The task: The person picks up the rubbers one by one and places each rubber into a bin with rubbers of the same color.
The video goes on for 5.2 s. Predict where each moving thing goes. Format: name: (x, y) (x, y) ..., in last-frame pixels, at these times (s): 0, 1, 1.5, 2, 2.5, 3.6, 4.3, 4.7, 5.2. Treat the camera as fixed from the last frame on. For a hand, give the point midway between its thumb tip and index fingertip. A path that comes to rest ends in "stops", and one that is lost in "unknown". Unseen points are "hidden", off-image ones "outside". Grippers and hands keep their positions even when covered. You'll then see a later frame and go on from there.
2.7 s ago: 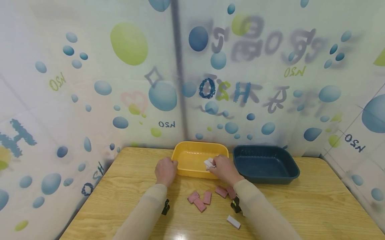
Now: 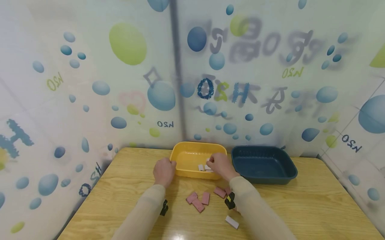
right hand: (207, 165) (213, 167) (217, 169) (223, 175) (229, 182) (230, 203) (234, 221) (236, 224) (236, 227)

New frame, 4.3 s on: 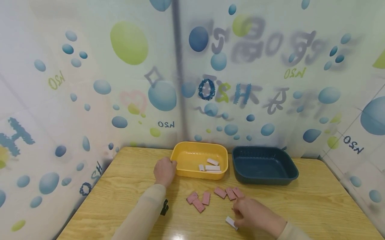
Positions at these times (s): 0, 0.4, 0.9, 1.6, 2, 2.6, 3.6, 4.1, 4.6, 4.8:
white rubber: (232, 223) (232, 223) (232, 222) (232, 222) (229, 219) (225, 210) (224, 196) (224, 190) (225, 181) (224, 178)
right hand: (235, 222) (237, 225) (236, 228) (235, 227) (233, 223) (228, 215) (225, 201) (225, 195) (225, 186) (225, 183)

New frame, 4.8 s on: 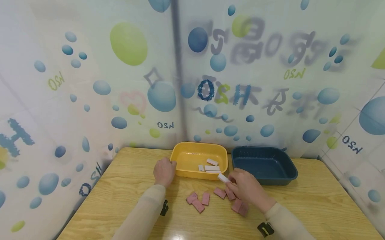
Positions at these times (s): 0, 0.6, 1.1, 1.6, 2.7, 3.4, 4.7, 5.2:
white rubber: (224, 179) (221, 171) (220, 169) (218, 168) (210, 167) (207, 168) (204, 166) (207, 168)
right hand: (225, 184) (222, 176) (221, 172) (219, 171) (212, 168) (208, 170) (205, 169) (206, 168)

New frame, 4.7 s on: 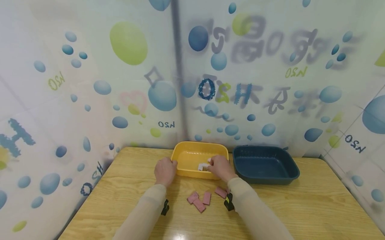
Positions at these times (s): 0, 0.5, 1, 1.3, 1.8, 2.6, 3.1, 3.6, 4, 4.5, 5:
left hand: (169, 166) (169, 166) (169, 166) (169, 166) (169, 166) (169, 166) (168, 165) (167, 164) (171, 167) (177, 173) (186, 184)
right hand: (206, 168) (207, 167) (210, 165) (216, 162) (230, 160) (256, 163) (277, 165) (295, 169) (297, 173) (294, 180) (294, 181)

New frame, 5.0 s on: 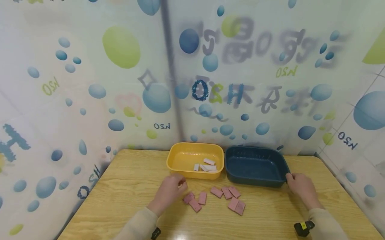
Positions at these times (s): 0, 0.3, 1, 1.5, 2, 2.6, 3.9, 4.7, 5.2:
pink rubber: (189, 198) (189, 198) (190, 197) (190, 197) (189, 197) (189, 196) (200, 191) (211, 185) (215, 183)
left hand: (181, 184) (184, 189) (185, 201) (184, 202) (183, 201) (182, 202) (195, 196) (207, 190) (211, 189)

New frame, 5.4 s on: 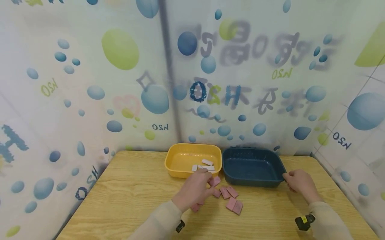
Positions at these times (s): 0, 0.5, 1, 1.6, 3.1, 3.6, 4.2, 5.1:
pink rubber: (215, 181) (221, 178) (226, 175) (231, 173) (238, 178) stops
left hand: (210, 188) (216, 184) (221, 180) (226, 179) (229, 175) (226, 177) (215, 180) (197, 193)

